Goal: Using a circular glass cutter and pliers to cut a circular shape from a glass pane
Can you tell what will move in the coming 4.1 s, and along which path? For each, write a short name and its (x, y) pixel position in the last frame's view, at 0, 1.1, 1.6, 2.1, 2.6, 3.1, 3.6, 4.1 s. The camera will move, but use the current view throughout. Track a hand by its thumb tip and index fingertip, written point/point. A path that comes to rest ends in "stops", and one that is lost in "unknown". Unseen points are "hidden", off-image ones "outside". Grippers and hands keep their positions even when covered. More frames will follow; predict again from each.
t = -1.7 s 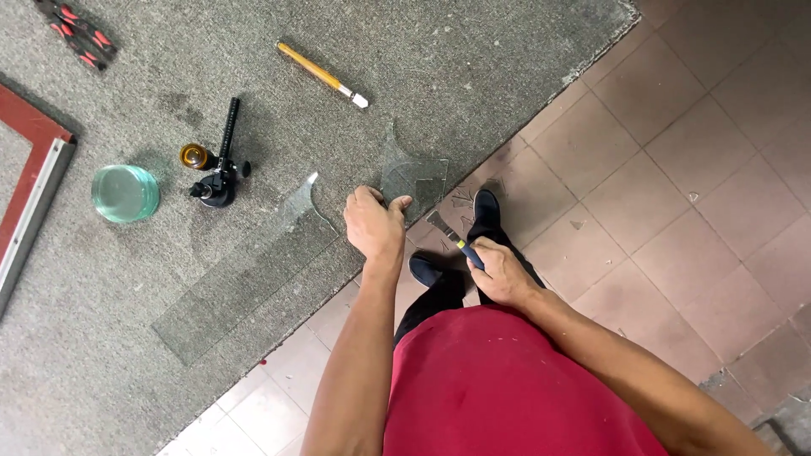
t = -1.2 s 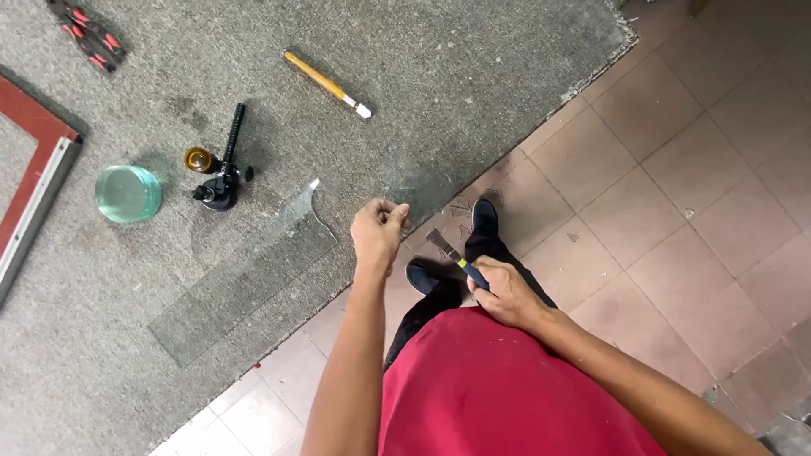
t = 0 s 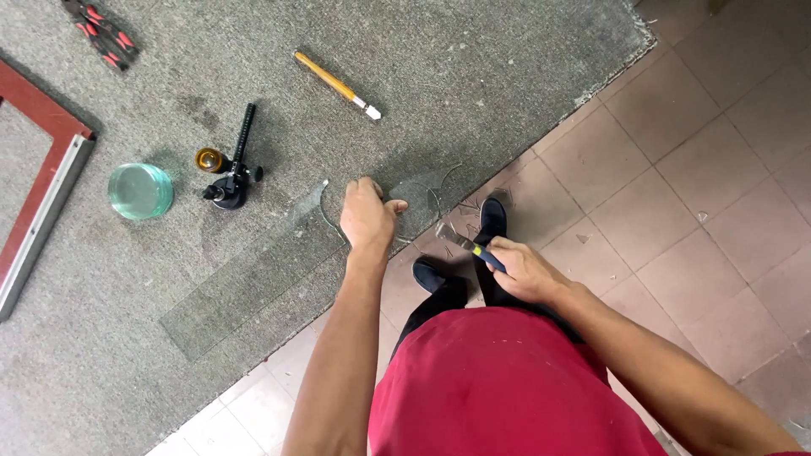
blue-handled pliers: (475, 250) (471, 244) (511, 255) (564, 210) (615, 140) (404, 27) (411, 29) (411, 29)
yellow pen glass cutter: (337, 85) (337, 85) (337, 85) (337, 85) (337, 85) (337, 85) (351, 31) (362, 24)
long clear glass strip: (253, 279) (253, 279) (253, 279) (253, 279) (253, 279) (253, 279) (259, 271) (299, 236)
small glass piece with round disc: (416, 203) (408, 213) (397, 203) (369, 206) (113, 194) (132, 190) stops
left hand: (406, 206)/(380, 196) (404, 205)/(372, 188) (410, 217)/(376, 197) (353, 209)/(345, 208) (108, 207)/(96, 208) (138, 267)/(113, 296) (204, 307)/(175, 344) (247, 274)/(205, 307)
right hand: (494, 269)/(493, 269) (496, 267)/(489, 267) (523, 274)/(520, 273) (571, 226)/(584, 239) (559, 146)/(576, 141) (402, 55)/(409, 38) (357, 49)/(344, 25) (258, 145)/(262, 133)

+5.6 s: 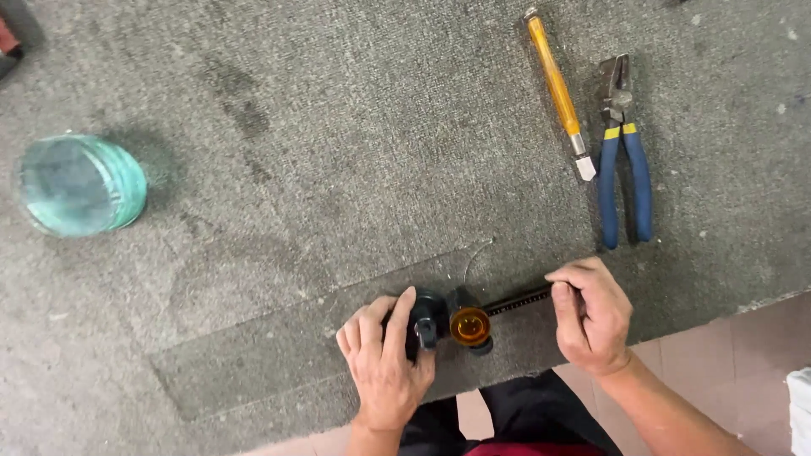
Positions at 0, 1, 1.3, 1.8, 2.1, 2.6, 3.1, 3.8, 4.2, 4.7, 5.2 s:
black circle glass cutter with amber knob: (466, 320) (471, 312) (471, 314) (467, 328) (439, 341) (434, 327) (467, 338) (446, 330) (400, 343) (396, 352) (461, 292)
left hand: (420, 329)/(410, 293) (416, 318)/(411, 287) (450, 336)/(408, 292) (448, 340)/(408, 302) (438, 338)/(408, 302) (442, 339)/(409, 301) (283, 359)/(227, 354) (203, 369)/(128, 403) (204, 369)/(126, 406) (206, 372)/(128, 409) (206, 360)/(126, 398)
right hand: (560, 284)/(550, 277) (567, 272)/(557, 274) (565, 270)/(553, 277) (561, 300)/(560, 309) (413, 387)/(422, 358) (409, 331)/(436, 325) (490, 283)/(499, 290) (459, 375)/(481, 392) (366, 439)/outside (386, 371)/(330, 316) (464, 268)/(522, 221)

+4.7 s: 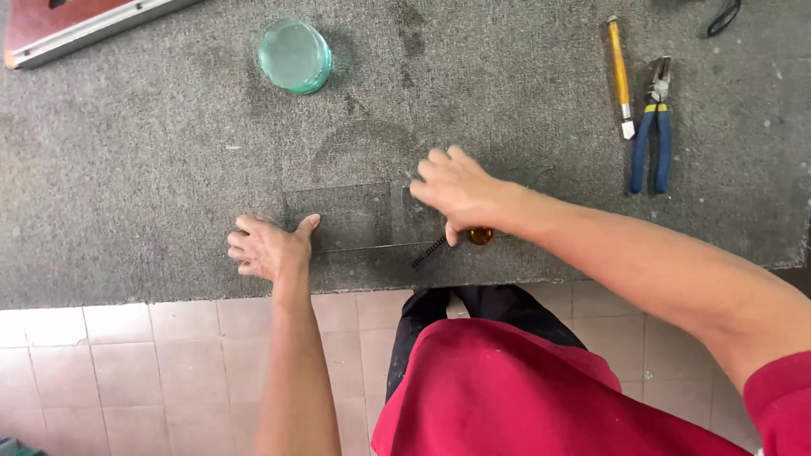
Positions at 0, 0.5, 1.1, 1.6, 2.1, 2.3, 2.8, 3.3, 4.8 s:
yellow pen glass cutter: (621, 76) (621, 76) (621, 76) (621, 76) (621, 76) (621, 76) (610, 63) (544, 219) (527, 257)
black circle glass cutter with amber knob: (465, 229) (521, 195) hidden hidden (466, 174) (476, 212) (440, 91) (434, 107) (434, 107)
left hand: (315, 221)/(260, 226) (312, 217)/(253, 224) (311, 203)/(260, 220) unknown
right hand: (454, 241)/(427, 189) (530, 174)/(579, 145) unknown

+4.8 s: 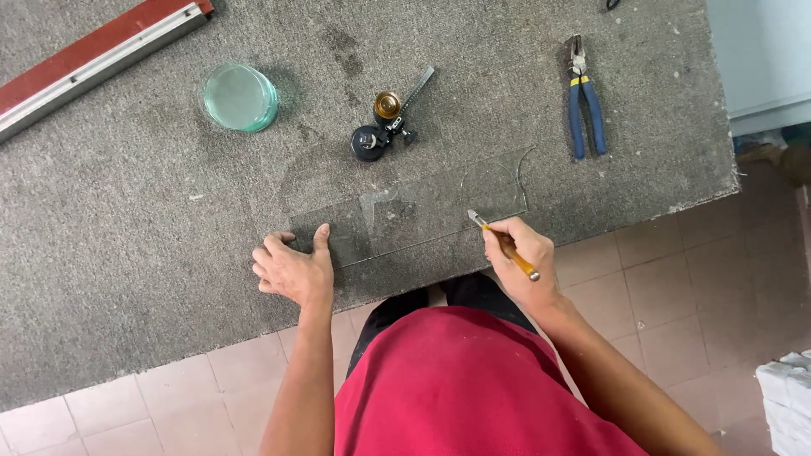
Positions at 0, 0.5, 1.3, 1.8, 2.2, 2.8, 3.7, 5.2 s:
blue-handled pliers: (582, 91) (582, 91) (582, 91) (582, 91) (582, 91) (582, 91) (582, 91) (561, 296)
yellow pen glass cutter: (504, 246) (505, 251) (562, 211) (522, 249) (510, 237) (510, 208) (554, 144) (544, 49)
long clear glass strip: (405, 215) (405, 215) (421, 210) (406, 189) (409, 200) (380, 201) (379, 213) (379, 213)
small glass piece with round disc: hidden hidden hidden hidden hidden (507, 174) (495, 196) (542, 218)
left hand: (326, 231)/(290, 241) (336, 239)/(305, 247) (405, 228)/(412, 244) (405, 212)/(409, 213) (406, 223)/(411, 221) (407, 220)/(413, 219) (497, 227)/(495, 226) (529, 229)/(510, 215)
right hand: (487, 233)/(488, 230) (485, 236)/(496, 242) (532, 196)/(540, 202) (522, 251)/(518, 253) (495, 228)/(489, 227) (482, 193)/(488, 218) (543, 140)/(532, 132) (555, 328)/(541, 310)

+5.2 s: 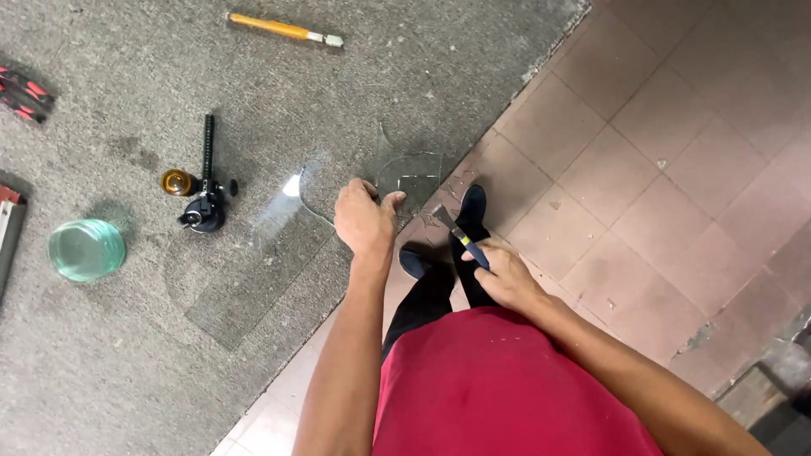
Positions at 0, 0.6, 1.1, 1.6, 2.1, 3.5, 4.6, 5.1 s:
blue-handled pliers: (464, 239) (457, 237) (464, 250) (466, 230) (463, 226) (458, 228) hidden (443, 17)
small glass piece with round disc: (405, 177) (404, 177) (406, 182) (405, 185) (405, 184) (390, 194) (72, 258) (79, 234)
left hand: (401, 195)/(373, 196) (399, 195)/(373, 197) (399, 201)/(398, 206) (401, 195)/(365, 172) (401, 192)/(367, 172) (391, 195)/(356, 177) (50, 276)/(37, 278) (108, 233)/(19, 234)
right hand: (480, 269)/(464, 257) (473, 260)/(468, 257) (487, 275)/(477, 277) (493, 256)/(476, 251) (480, 244)/(474, 239) (477, 251)/(473, 254) unknown

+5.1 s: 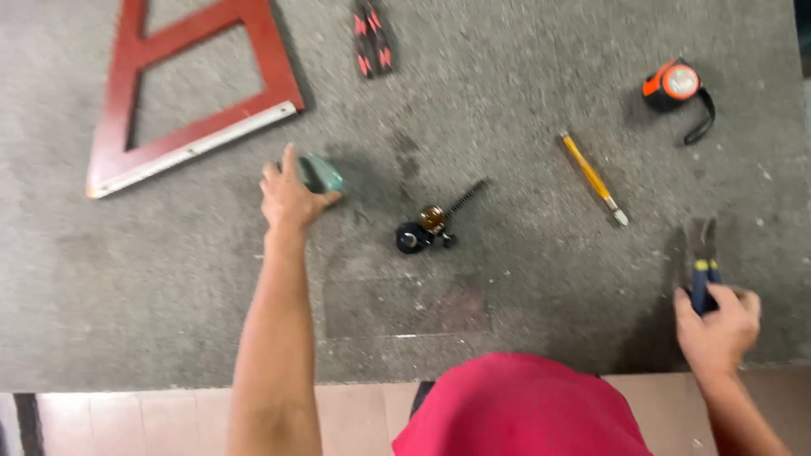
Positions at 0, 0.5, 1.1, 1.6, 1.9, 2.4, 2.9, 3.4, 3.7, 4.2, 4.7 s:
blue-handled pliers: (705, 269) (682, 262) stops
black circle glass cutter with amber knob: (431, 228) (429, 226) (506, 296) (504, 330) (500, 318) (500, 313) (494, 324) (492, 327) (496, 322) (501, 316) (499, 315)
left hand: (338, 195)/(287, 145) (333, 216)/(292, 206) (383, 313)/(347, 299) (478, 339)/(473, 301) (482, 328)/(464, 296) (484, 320)/(460, 287) (478, 316)/(457, 290) (462, 305)/(458, 289) (473, 309)/(456, 287) (475, 313)/(462, 290) (478, 326)/(470, 291)
right hand: (679, 292)/(697, 287) (466, 215)/(461, 196) (530, 304)/(540, 313) (527, 336)/(537, 337) (526, 319)/(531, 318) (551, 297)/(554, 292) (546, 315)/(549, 313) (545, 312)/(548, 312) (548, 309)/(548, 307) stops

